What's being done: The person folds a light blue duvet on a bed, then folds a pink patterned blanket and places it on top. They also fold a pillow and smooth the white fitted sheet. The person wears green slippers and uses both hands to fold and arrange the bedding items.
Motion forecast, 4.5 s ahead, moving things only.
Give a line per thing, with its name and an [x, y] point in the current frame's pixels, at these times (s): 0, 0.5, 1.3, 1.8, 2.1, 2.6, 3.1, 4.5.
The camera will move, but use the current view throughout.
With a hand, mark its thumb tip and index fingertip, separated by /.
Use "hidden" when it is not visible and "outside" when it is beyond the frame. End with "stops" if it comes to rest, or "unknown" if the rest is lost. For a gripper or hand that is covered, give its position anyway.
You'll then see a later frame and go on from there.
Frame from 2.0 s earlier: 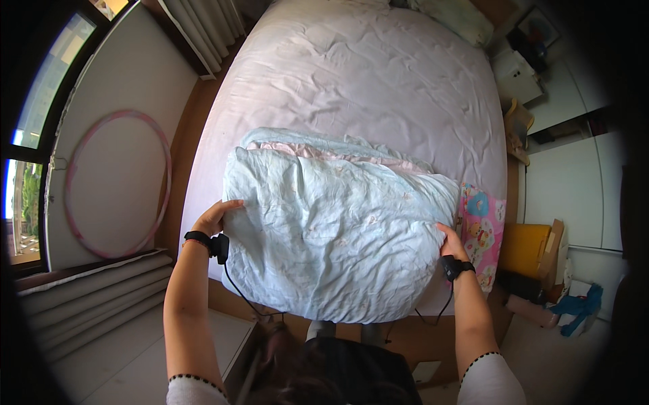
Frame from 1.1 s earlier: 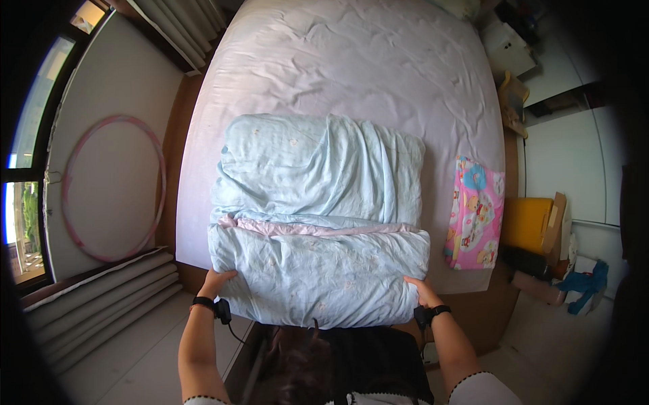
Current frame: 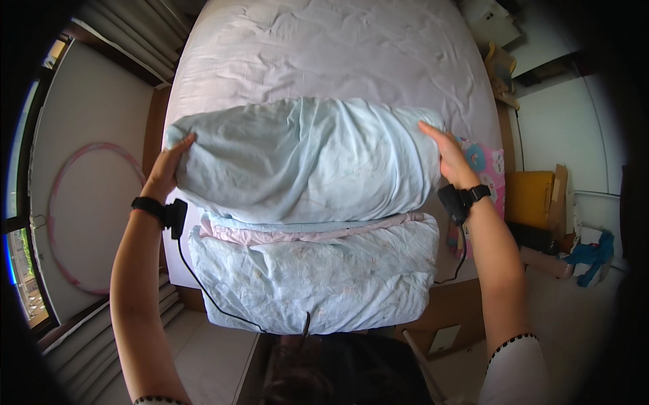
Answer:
light blue duvet: [312, 215] [312, 211] [309, 221] [305, 224] [311, 221] [310, 227] stops
left hand: [192, 137]/[198, 136] [232, 165]/[212, 162] [203, 192]/[206, 192] [183, 225]/[190, 218] [209, 226]/[206, 225] [215, 290]/[212, 285] [221, 320]/[223, 314] [217, 229]/[209, 220]
right hand: [423, 124]/[416, 126] [384, 148]/[402, 132] [414, 169]/[409, 168] [437, 183]/[432, 177] [410, 204]/[412, 202] [421, 268]/[422, 255] [416, 311]/[413, 300] [417, 263]/[420, 255]

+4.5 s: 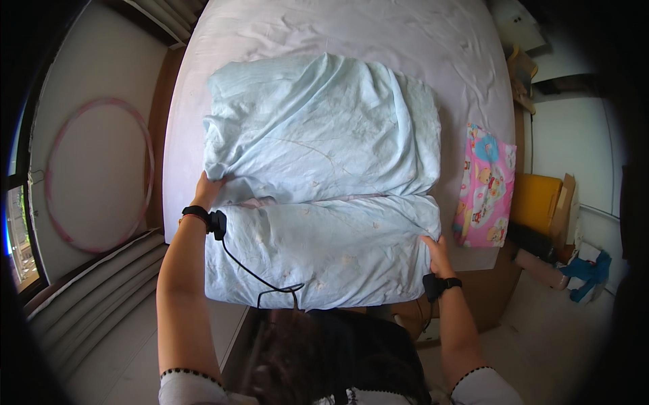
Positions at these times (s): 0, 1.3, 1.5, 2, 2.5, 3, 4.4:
light blue duvet: [322, 184] [320, 185] [319, 185] [319, 184] [318, 184] [320, 197] [332, 142]
left hand: [222, 178]/[214, 170] [212, 234]/[206, 231] [208, 272]/[208, 261] [218, 274]/[219, 270] [221, 271]/[221, 270] [197, 306]/[200, 295] [139, 120]/[155, 119]
right hand: [422, 236]/[425, 230] [414, 263]/[413, 260] [418, 271]/[411, 272] [413, 285]/[409, 283] [399, 298]/[403, 286] [425, 329]/[429, 305] [504, 138]/[495, 130]

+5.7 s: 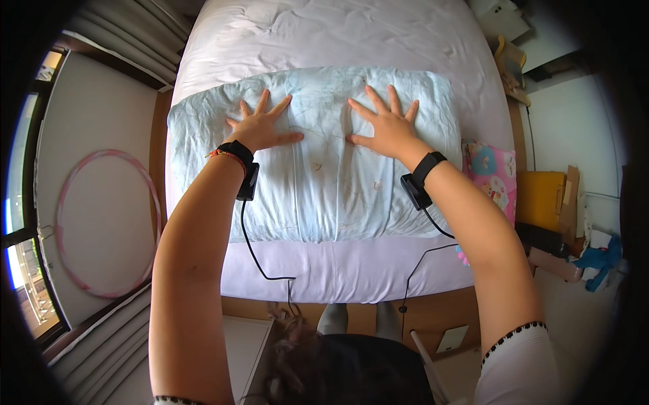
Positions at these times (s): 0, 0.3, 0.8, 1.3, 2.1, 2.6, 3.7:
left hand: [303, 143]/[288, 100] [299, 136]/[285, 99] [295, 127]/[278, 100] [216, 177]/[205, 134] [231, 161]/[215, 135] [196, 234]/[203, 230] [185, 238]/[194, 238]
right hand: [352, 141]/[352, 102] [354, 136]/[358, 104] [354, 127]/[364, 98] [405, 173]/[406, 130] [404, 147]/[408, 121] [424, 224]/[424, 213] [424, 225]/[421, 218]

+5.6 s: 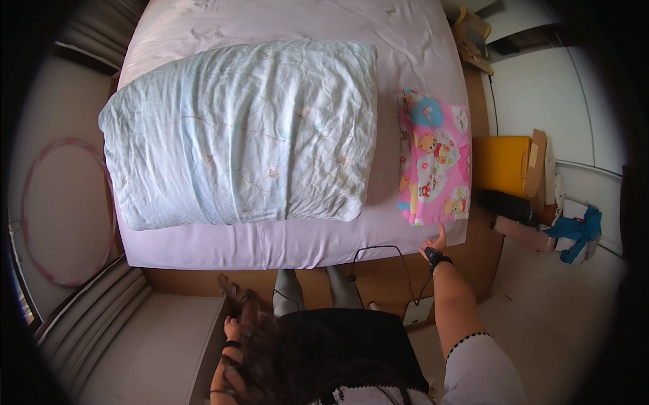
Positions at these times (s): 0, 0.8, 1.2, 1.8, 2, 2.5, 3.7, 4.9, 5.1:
pink teddy bear blanket: [434, 159] [425, 177] [405, 200] [388, 205] [385, 205] [381, 203] [381, 207] [443, 273] [463, 285]
left hand: [240, 318]/[240, 316] [318, 274]/[309, 256] [388, 260]/[376, 243] [329, 251]/[329, 242] [330, 247]/[331, 239] [323, 254]/[326, 240] [320, 245]/[311, 236] [357, 281]/[355, 263] [368, 283]/[367, 265]
right hand: [441, 223]/[433, 237] [418, 232]/[414, 225] [382, 269]/[372, 268] [421, 176]/[428, 156] [397, 159]/[402, 134] [398, 131]/[399, 124] [390, 133]/[400, 126] [498, 296]/[506, 275] [514, 342]/[528, 321]

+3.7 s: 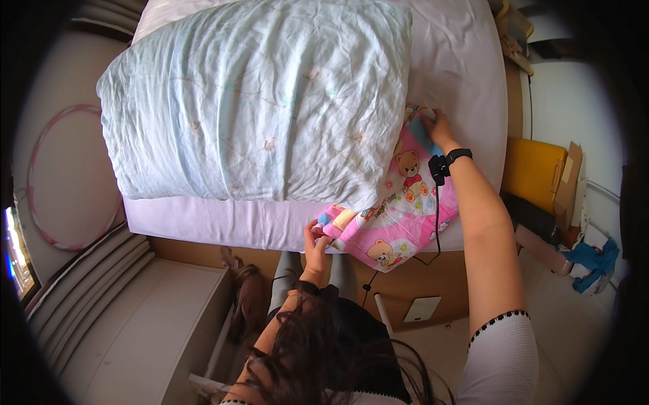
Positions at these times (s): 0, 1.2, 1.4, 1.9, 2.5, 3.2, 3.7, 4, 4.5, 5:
pink teddy bear blanket: [401, 197] [456, 280] [475, 293] [475, 326] outside outside [244, 375] [210, 357] [158, 199] [234, 114]
left hand: [327, 231]/[319, 219] [362, 277]/[363, 257] [373, 282]/[376, 261] [345, 316]/[351, 294] outside outside [155, 356]/[150, 338] [127, 350]/[116, 326] [52, 231]/[60, 196] [154, 153]/[148, 148]
right hand: [421, 116]/[432, 110] [513, 334]/[528, 312] [515, 399]/[537, 380] unknown

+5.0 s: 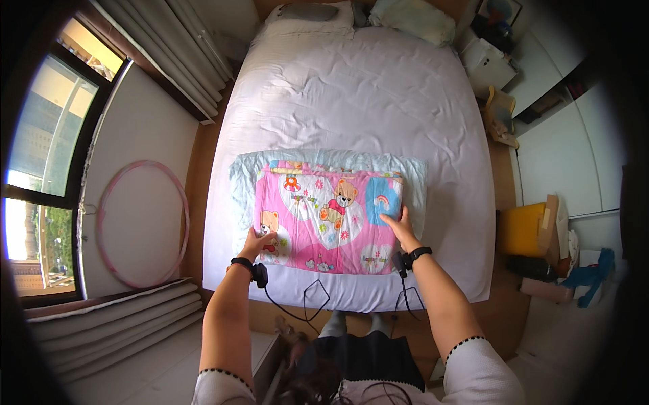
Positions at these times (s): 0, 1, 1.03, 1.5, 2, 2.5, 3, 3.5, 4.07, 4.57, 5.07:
pink teddy bear blanket: [328, 218] [326, 203] [326, 202] [325, 203] [326, 203] [336, 286] [327, 214] stops
left hand: [275, 233]/[260, 228] [266, 230]/[263, 229] [264, 232]/[264, 230] [259, 252]/[257, 252] [261, 229]/[262, 229] [216, 257]/[232, 247] [254, 197]/[246, 193] [266, 195]/[265, 191] [327, 237]/[323, 208] [266, 301]/[252, 281] [319, 337]/[319, 333]
right hand: [381, 216]/[394, 205] [386, 230]/[386, 226] [384, 234]/[384, 229] [384, 254]/[386, 254] [382, 239]/[381, 233] [439, 263]/[426, 258] [401, 185]/[401, 184] [389, 191]/[392, 184] [346, 236]/[348, 205] [411, 286]/[415, 274] [462, 343]/[461, 343]

